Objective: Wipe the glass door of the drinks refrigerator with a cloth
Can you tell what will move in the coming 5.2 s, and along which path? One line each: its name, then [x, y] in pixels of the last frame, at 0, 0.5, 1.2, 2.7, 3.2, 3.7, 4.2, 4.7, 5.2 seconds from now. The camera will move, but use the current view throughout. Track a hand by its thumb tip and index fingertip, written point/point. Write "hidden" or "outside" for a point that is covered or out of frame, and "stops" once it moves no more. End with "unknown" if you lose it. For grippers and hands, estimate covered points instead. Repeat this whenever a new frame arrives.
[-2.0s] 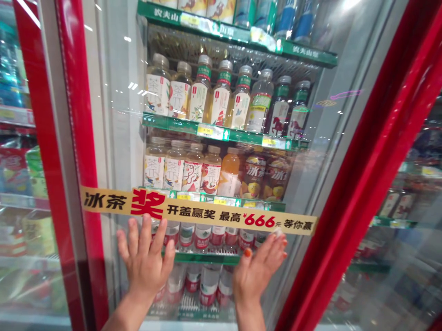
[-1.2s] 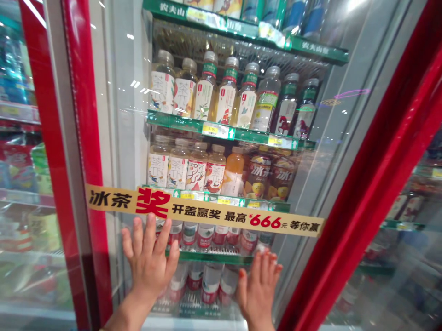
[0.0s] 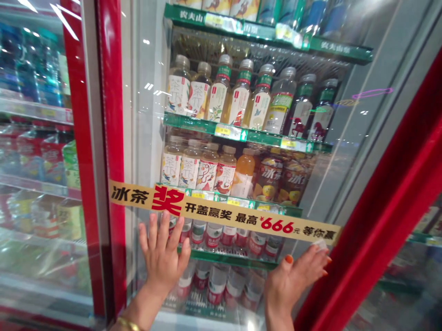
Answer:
white cleaning cloth: [320, 246] [327, 241] [261, 228] [297, 243] [301, 249] [298, 245] [287, 246] [283, 244] [295, 247]
left hand: [187, 237]/[181, 220] [187, 238]/[181, 221] [188, 238]/[182, 221] [189, 239]/[182, 222] [218, 243]/[221, 226] stops
right hand: [286, 260]/[315, 250] [296, 257]/[324, 246] [237, 255]/[252, 231] [269, 255]/[295, 245] [267, 261]/[294, 250] [266, 259]/[291, 246] [256, 261]/[281, 248] [251, 261]/[274, 246] [261, 262]/[287, 251]

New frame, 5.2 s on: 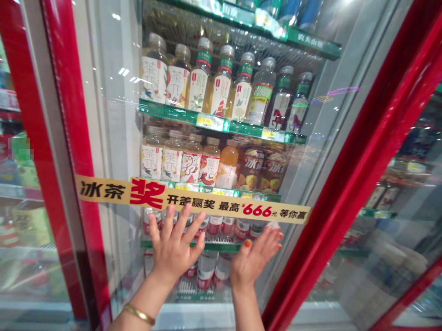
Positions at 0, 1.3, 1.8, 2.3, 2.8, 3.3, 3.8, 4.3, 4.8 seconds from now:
white cleaning cloth: [272, 227] [225, 239] [203, 244] [195, 229] [225, 204] [267, 191] [278, 168] [237, 168] [173, 199]
left hand: [203, 231]/[203, 213] [154, 242]/[145, 227] [154, 243]/[144, 228] [154, 243]/[144, 228] [156, 242]/[143, 228] [156, 243]/[143, 229] [157, 243]/[142, 230] [157, 244]/[143, 230] [153, 243]/[122, 236]
right hand: [243, 243]/[265, 231] [210, 256]/[213, 239] [183, 265]/[173, 246] [181, 249]/[177, 228] [205, 227]/[216, 206] [242, 212]/[263, 194] [259, 197]/[275, 174] [230, 197]/[231, 171] [177, 226]/[161, 205]

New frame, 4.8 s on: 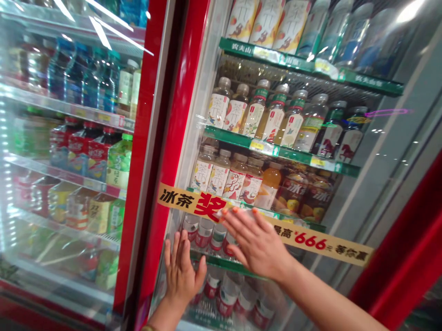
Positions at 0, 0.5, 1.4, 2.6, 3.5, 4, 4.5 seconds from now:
white cleaning cloth: [228, 213] [211, 215] [196, 230] [225, 251] [211, 239] [209, 230] [208, 231]
left hand: [200, 251]/[186, 240] [199, 262]/[191, 236] [204, 220]/[171, 202] [239, 247]/[218, 219] [221, 237]/[199, 217] [223, 232]/[199, 209] [222, 232]/[200, 208]
right hand: [230, 240]/[220, 217] [198, 248]/[204, 229] [305, 260]/[321, 245] [302, 258]/[320, 246] [288, 259]/[307, 245] stops

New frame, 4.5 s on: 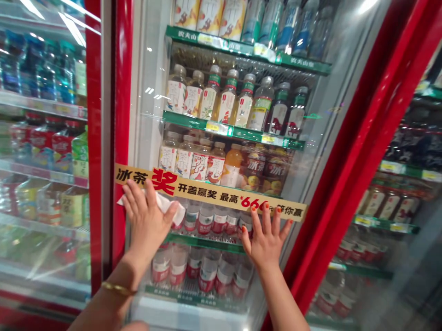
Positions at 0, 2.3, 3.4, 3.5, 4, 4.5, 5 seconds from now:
white cleaning cloth: [164, 207] [200, 305] [323, 260] [304, 236] [284, 217] [277, 203] [283, 170]
left hand: [181, 209]/[155, 187] [178, 280]/[183, 274] unknown
right hand: [243, 227]/[252, 209] [214, 312]/[221, 288] [296, 274]/[318, 261] [279, 256]/[303, 242] [253, 211]/[274, 196] [240, 208]/[260, 187] [247, 181]/[264, 156]

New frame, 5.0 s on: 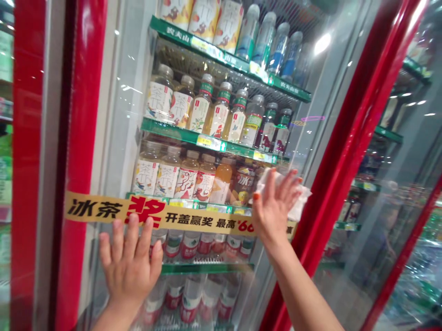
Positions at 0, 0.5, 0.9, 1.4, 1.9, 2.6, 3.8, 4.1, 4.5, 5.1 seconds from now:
white cleaning cloth: [285, 195] [249, 121] [157, 158] [182, 168] [196, 284] [254, 293] [243, 255] [254, 279] [212, 276] [243, 257]
left hand: [160, 241]/[151, 221] [146, 266]/[144, 247] [146, 271]/[147, 251] stops
right hand: [247, 203]/[266, 179] [193, 135]/[204, 104] [126, 198]/[100, 185] [149, 207]/[134, 180] [166, 308]/[168, 276] [230, 295]/[246, 279] [221, 263]/[231, 245] [230, 279]/[235, 262] [187, 287]/[180, 269] [218, 260]/[218, 243]

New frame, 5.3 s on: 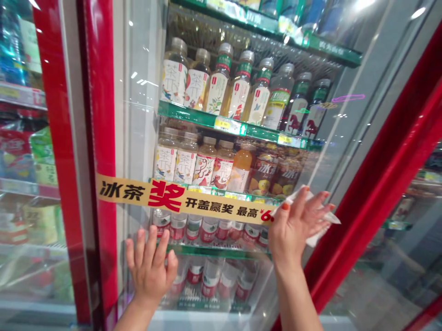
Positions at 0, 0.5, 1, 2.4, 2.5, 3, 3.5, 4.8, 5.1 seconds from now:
white cleaning cloth: [309, 215] [319, 220] [230, 239] [286, 267] [292, 249] [295, 251] [282, 250] [181, 219] [241, 203]
right hand: [275, 211]/[297, 194] [291, 210]/[319, 195] [197, 251]/[199, 228] [259, 258]/[277, 245] [273, 247]/[297, 237] [272, 252]/[297, 241] [262, 251]/[281, 233] [150, 241]/[135, 220] [209, 216]/[205, 194]

